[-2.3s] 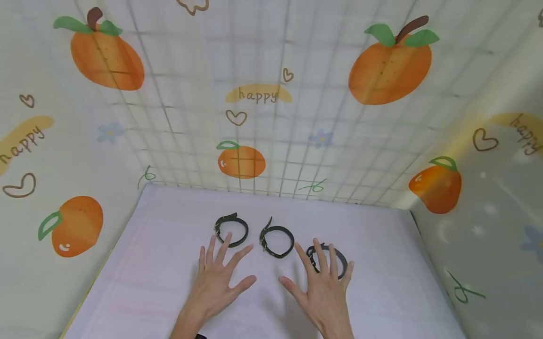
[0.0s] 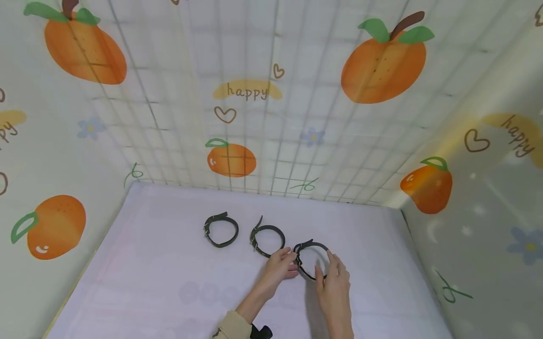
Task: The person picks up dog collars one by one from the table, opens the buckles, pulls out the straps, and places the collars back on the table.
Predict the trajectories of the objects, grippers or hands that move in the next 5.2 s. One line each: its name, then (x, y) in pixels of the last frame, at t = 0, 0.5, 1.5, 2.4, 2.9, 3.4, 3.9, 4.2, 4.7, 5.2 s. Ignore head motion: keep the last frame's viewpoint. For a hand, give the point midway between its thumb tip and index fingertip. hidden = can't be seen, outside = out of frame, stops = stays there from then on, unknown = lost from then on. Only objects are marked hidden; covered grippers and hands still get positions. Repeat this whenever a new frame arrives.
black dog collar: (313, 260) (312, 262) (280, 267) (273, 267) (272, 265) (269, 266) (270, 268) (268, 268) (262, 266) (261, 271)
left hand: (309, 247) (305, 251) (290, 256) (281, 254) (277, 251) (276, 251) (279, 253) (278, 256) (283, 262) (285, 264)
right hand: (338, 254) (343, 253) (298, 257) (287, 256) stops

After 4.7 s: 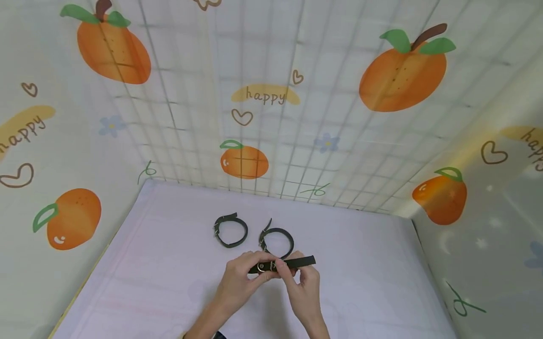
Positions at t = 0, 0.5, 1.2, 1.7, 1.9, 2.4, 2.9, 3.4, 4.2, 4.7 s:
black dog collar: (276, 267) (275, 272) (269, 273) (271, 275) (271, 277) (275, 274) (277, 279) stops
left hand: (294, 265) (297, 267) (289, 259) (293, 264) (295, 266) (299, 269) (291, 263) (280, 265) (284, 267) (285, 266)
right hand: (295, 260) (298, 261) (291, 262) (292, 265) (295, 261) (296, 262) (296, 265) (308, 262) (309, 263) (316, 261)

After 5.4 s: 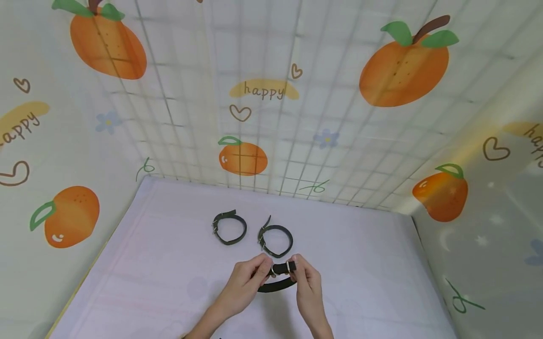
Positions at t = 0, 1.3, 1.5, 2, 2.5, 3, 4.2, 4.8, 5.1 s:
black dog collar: (278, 277) (267, 241) (267, 227) (264, 206) (267, 203) stops
left hand: (288, 265) (232, 211) (229, 207) (232, 195) (235, 192) (235, 193) (262, 200) (284, 227) (283, 226)
right hand: (308, 261) (347, 219) (346, 217) (341, 206) (340, 204) (340, 206) (317, 208) (298, 227) (299, 225)

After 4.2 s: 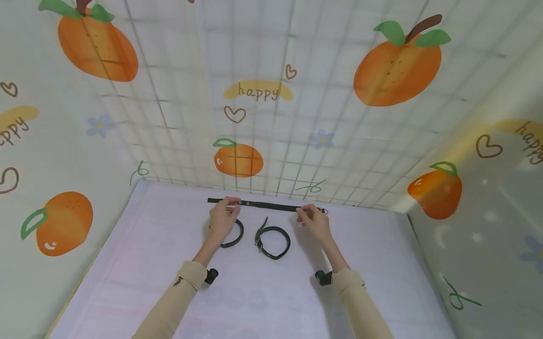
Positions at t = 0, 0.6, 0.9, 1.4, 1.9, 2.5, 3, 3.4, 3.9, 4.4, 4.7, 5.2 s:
dark green dog collar: (273, 242) (273, 242) (274, 242) (273, 242) (268, 250) (266, 249) (268, 256) stops
left hand: (259, 202) (281, 228) (280, 227) (278, 225) (273, 234) (280, 240) (282, 250) (281, 248) (278, 243) (281, 244) (273, 235) (282, 243)
right hand: (314, 208) (295, 228) (296, 226) (298, 225) (296, 236) (291, 238) (284, 249) (284, 249) (286, 246) (284, 248) (286, 243) (288, 245)

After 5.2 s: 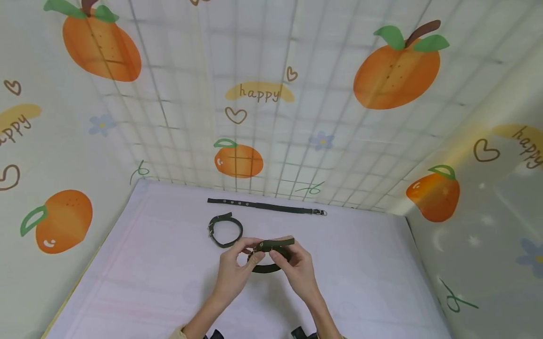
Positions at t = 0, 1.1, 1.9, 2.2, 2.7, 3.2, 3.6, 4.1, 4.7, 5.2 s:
left hand: (281, 243) (288, 252) (283, 245) (283, 248) (286, 251) (286, 249) (285, 246) (276, 252) stops
right hand: (287, 245) (290, 247) (285, 248) (283, 251) (285, 251) (290, 245) (289, 254) (298, 251) (298, 250) (303, 247)

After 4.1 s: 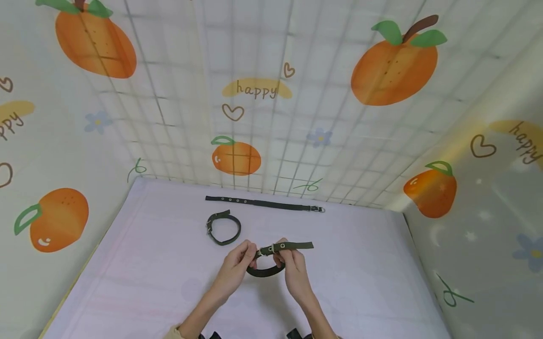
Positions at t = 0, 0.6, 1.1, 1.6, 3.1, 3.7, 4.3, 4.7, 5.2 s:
dark green dog collar: (268, 258) (267, 259) (267, 259) (268, 260) (264, 230) (259, 211) (263, 212) stops
left hand: (274, 249) (278, 249) (276, 249) (277, 250) (226, 213) (226, 198) stops
right hand: (296, 248) (296, 248) (301, 244) (299, 244) (343, 221) (335, 210) (333, 212) (337, 212) (345, 214)

